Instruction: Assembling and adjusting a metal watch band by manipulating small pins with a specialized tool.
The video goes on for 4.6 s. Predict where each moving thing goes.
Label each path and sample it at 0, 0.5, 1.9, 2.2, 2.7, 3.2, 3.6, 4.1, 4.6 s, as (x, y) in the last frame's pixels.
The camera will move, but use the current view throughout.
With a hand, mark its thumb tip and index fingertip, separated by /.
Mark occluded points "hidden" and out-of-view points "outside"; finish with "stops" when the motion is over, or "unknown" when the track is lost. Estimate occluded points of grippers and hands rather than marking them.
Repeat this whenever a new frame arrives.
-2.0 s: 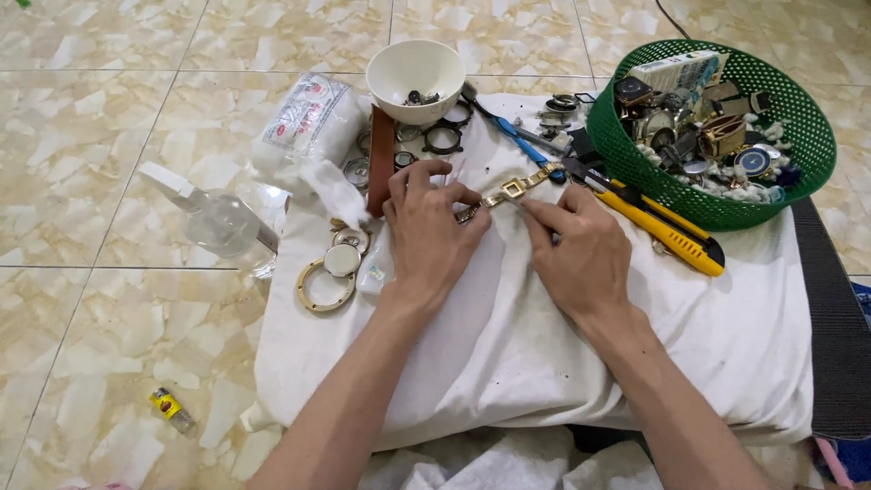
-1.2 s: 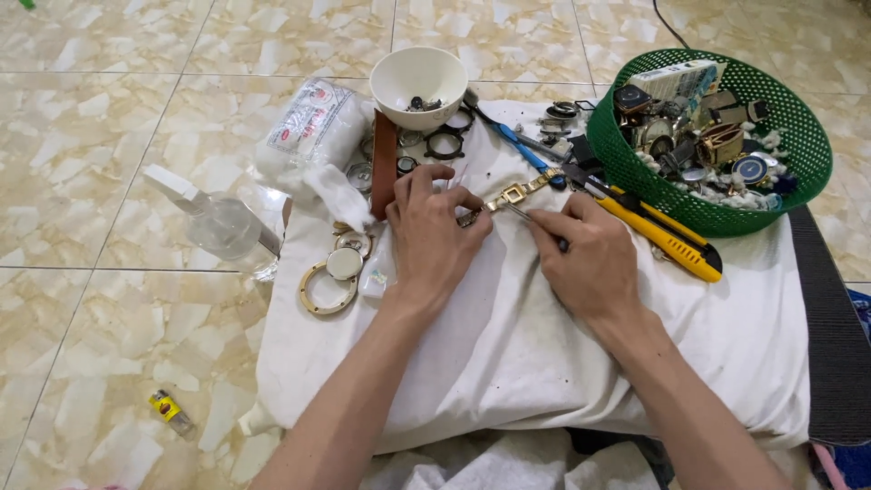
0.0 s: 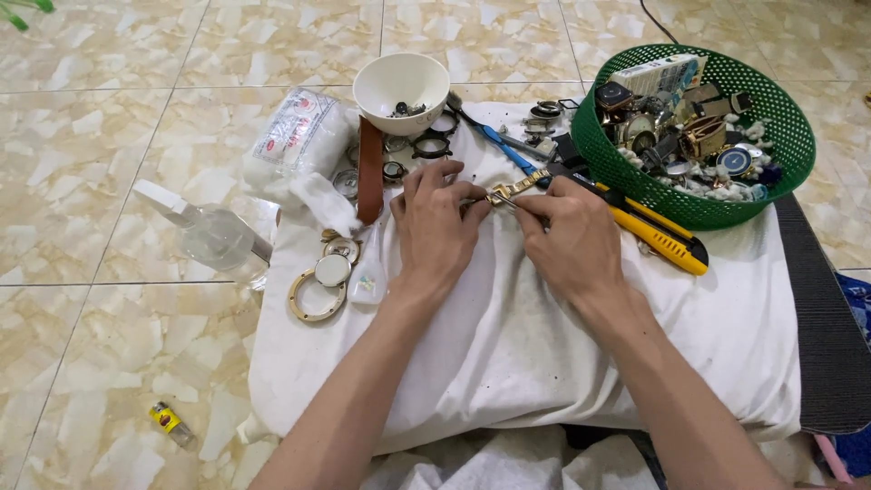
left hand: (488, 207)/(485, 201) (487, 206)/(479, 200) (501, 204)/(480, 197) (499, 205)/(483, 186) (500, 205)/(497, 186) stops
right hand: (522, 210)/(515, 205) (535, 217)/(525, 210) (534, 217)/(526, 208) (532, 216)/(526, 208) (533, 220)/(524, 213) (527, 220)/(522, 212) (540, 208)/(536, 200) (537, 208)/(534, 202) (542, 215)/(537, 208)

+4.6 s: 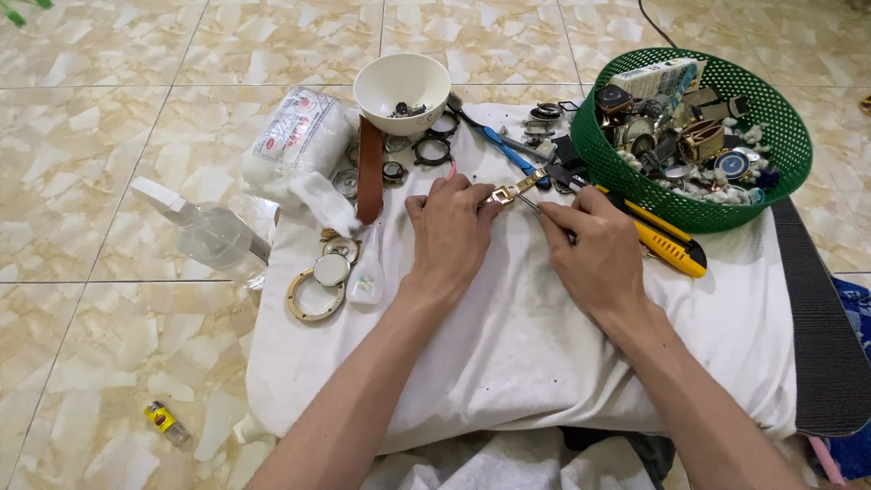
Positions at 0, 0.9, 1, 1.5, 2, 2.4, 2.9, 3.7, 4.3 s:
thin metal pin tool: (536, 208) (528, 210) (526, 208) (528, 205) (533, 204) (532, 200) (526, 202) (517, 207) (530, 195)
right hand: (544, 215)/(539, 209) (536, 214)/(531, 207) (533, 214)/(531, 207) (538, 215)/(535, 205) (541, 213)/(535, 204) (537, 201)/(528, 194) (529, 205)/(524, 200) (522, 213)/(516, 203) (538, 200)/(531, 193)

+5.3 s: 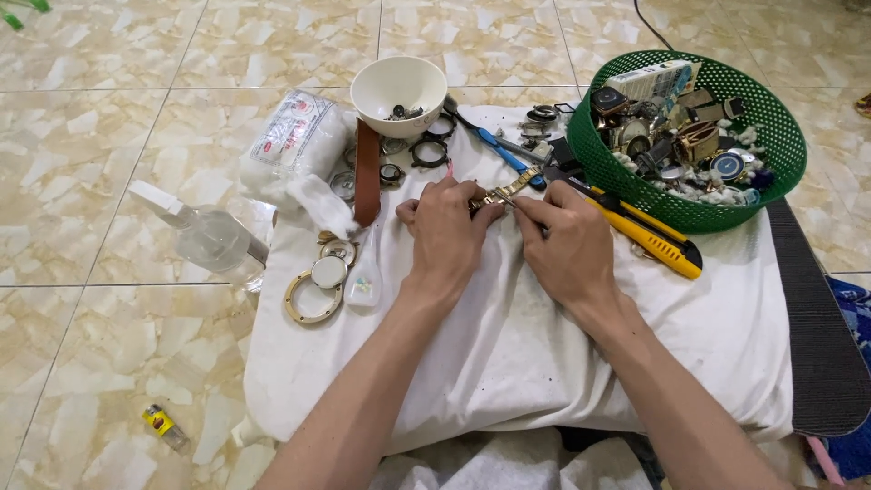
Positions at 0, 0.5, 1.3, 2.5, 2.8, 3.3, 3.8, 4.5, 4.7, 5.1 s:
thin metal pin tool: (514, 204) (519, 202) (516, 202) (527, 193) (538, 196) (525, 203) (513, 206) (516, 205) (526, 198) (523, 201)
left hand: (499, 207)/(487, 197) (500, 204)/(484, 195) (493, 204)/(492, 202) (494, 204)/(489, 202) (491, 206)/(485, 205) (498, 204)/(481, 180) stops
right hand: (518, 209)/(516, 203) (524, 207)/(520, 201) (518, 206)/(514, 201) (523, 202)/(522, 198) (543, 204)/(543, 195) (530, 208)/(526, 199) (520, 212)/(516, 203) (524, 211)/(520, 203) stops

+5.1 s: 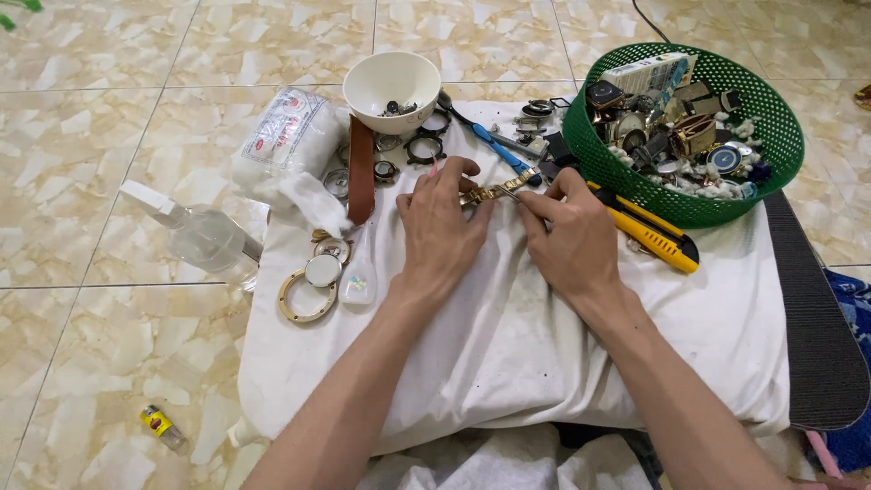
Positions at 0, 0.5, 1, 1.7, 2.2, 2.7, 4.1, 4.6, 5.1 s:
thin metal pin tool: (519, 199) (515, 207) (511, 209) (508, 208) (506, 207) (507, 207) (535, 194) (527, 200) (521, 204)
right hand: (523, 204)/(517, 197) (523, 213)/(517, 205) (519, 219)/(512, 213) (518, 224)/(518, 235) (515, 222)/(516, 233) (517, 220)/(517, 225) (547, 204)/(548, 206) (541, 209)/(537, 211) (532, 214)/(528, 208)

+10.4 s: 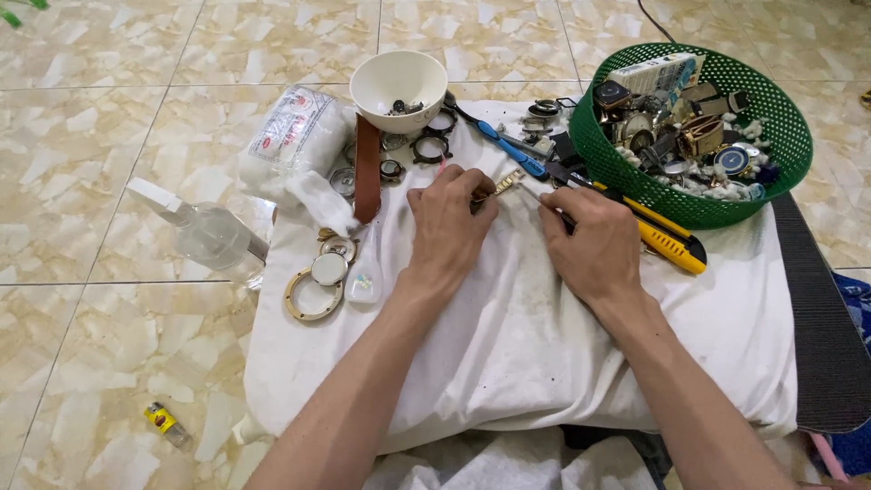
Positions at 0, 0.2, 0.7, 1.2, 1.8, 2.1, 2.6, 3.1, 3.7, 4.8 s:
thin metal pin tool: (539, 200) (529, 204) (533, 202) (539, 198) (539, 197) (538, 196) (530, 204) (522, 209) (525, 204) (541, 200)
left hand: (490, 201)/(492, 191) (489, 202)/(494, 194) (491, 201)/(495, 196) (492, 202)/(494, 199) (494, 205)/(495, 200) (492, 204)/(495, 198) (486, 203)/(482, 165) (490, 203)/(490, 186) stops
right hand: (546, 203)/(542, 205) (531, 208)/(531, 211) (535, 210)/(532, 206) (542, 202)/(539, 196) (541, 201)/(537, 195) (544, 200)/(537, 196) (531, 208)/(525, 203) (525, 211)/(521, 211) (527, 207)/(522, 204) (541, 204)/(535, 201)

